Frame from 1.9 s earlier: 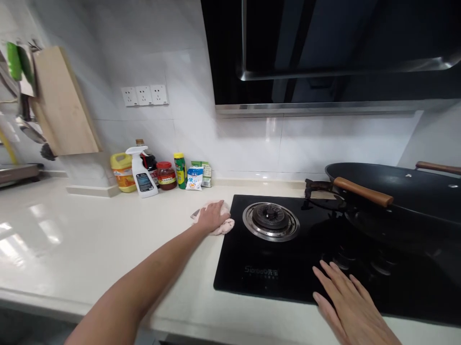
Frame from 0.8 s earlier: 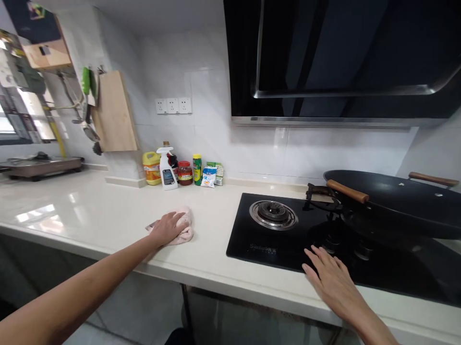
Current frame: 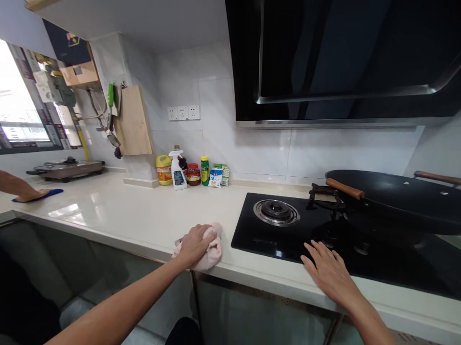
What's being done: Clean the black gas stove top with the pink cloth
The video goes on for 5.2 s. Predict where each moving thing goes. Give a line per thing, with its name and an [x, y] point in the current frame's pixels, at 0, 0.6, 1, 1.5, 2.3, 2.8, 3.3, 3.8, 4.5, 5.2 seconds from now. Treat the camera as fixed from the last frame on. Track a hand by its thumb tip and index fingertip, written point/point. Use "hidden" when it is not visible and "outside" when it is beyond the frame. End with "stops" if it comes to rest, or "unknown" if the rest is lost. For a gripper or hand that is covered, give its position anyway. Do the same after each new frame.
pink cloth: [203, 247] [250, 246] [268, 275] [198, 257] [194, 254] [278, 273] [298, 279] [252, 270] [193, 258] [290, 279]
left hand: [212, 233]/[213, 230] [271, 251]/[272, 240] [292, 304]/[288, 260] [193, 277]/[206, 247] [195, 277]/[204, 248] [295, 314]/[294, 267] [313, 319]/[310, 270] [257, 296]/[262, 264] [201, 277]/[205, 249] [309, 318]/[304, 271]

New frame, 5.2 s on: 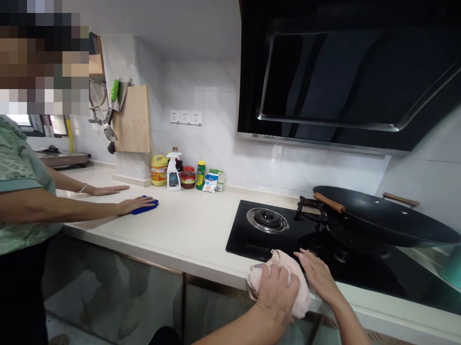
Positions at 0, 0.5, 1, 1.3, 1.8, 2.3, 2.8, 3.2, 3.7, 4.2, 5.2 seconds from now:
pink cloth: [279, 284] [280, 283] [226, 266] [220, 266] [233, 271] [261, 280] [256, 273] [254, 272] [274, 280] [274, 252] [261, 244]
left hand: [296, 320]/[293, 275] [289, 323]/[293, 279] [231, 295]/[234, 259] [226, 292]/[227, 259] [247, 305]/[245, 262] [283, 327]/[276, 268] [218, 242]/[220, 235] [219, 243]/[218, 238] stops
right hand: [302, 258]/[293, 254] [300, 258]/[293, 255] [297, 258]/[292, 254] [297, 260]/[293, 255] [296, 263]/[294, 256] [278, 276]/[273, 260] [248, 288]/[258, 261] [252, 287]/[256, 261] [285, 255]/[279, 247] [290, 237]/[292, 233] [256, 261]/[253, 251]

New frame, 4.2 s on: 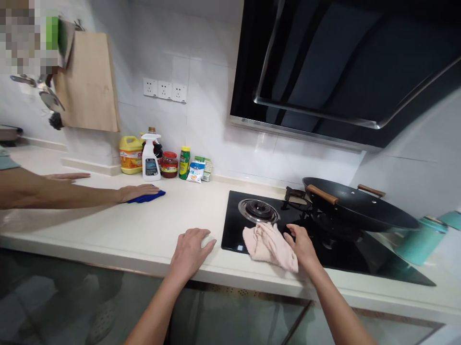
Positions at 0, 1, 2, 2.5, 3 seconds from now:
pink cloth: [269, 246] [259, 240] [229, 193] [262, 196] [288, 213]
right hand: [287, 230]/[286, 226] [255, 258]/[250, 247] [227, 194]/[226, 189] [260, 194]/[261, 191] [280, 211]/[283, 208]

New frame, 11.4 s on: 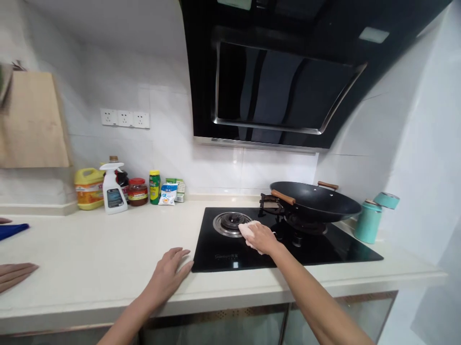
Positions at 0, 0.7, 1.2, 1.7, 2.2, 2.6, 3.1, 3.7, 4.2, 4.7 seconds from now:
pink cloth: [252, 235] [211, 249] [280, 257] [352, 250] [340, 256] [256, 273] [213, 268] [230, 271] [177, 300] [249, 279]
left hand: [188, 262]/[189, 254] [184, 256]/[187, 245] [191, 264]/[191, 263] [191, 264]/[190, 263] [191, 262]/[192, 265] [188, 261]/[191, 258] [179, 255]/[185, 256] [182, 258]/[187, 260] [176, 254]/[181, 250] [177, 254]/[180, 255]
right hand: [248, 234]/[248, 227] [198, 268]/[193, 255] [284, 262]/[275, 252] [352, 243]/[350, 238] [343, 258]/[341, 250] [257, 280]/[255, 268] [224, 255]/[220, 257] [235, 252]/[235, 240] [166, 297]/[168, 274] [250, 273]/[245, 272]

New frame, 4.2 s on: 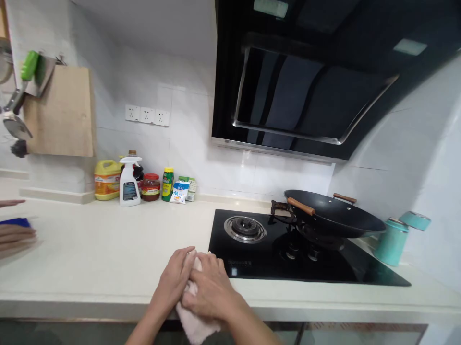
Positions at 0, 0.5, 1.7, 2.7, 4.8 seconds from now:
pink cloth: [197, 302] [268, 288] [228, 279] [230, 274] [216, 225]
left hand: [192, 253]/[195, 249] [193, 253]/[194, 254] [193, 252]/[197, 254] [200, 258]/[198, 251] [227, 221]/[216, 216]
right hand: [181, 297]/[183, 273] [266, 281]/[260, 280] [239, 252]/[234, 261] [221, 270]/[228, 254] [277, 273]/[276, 267]

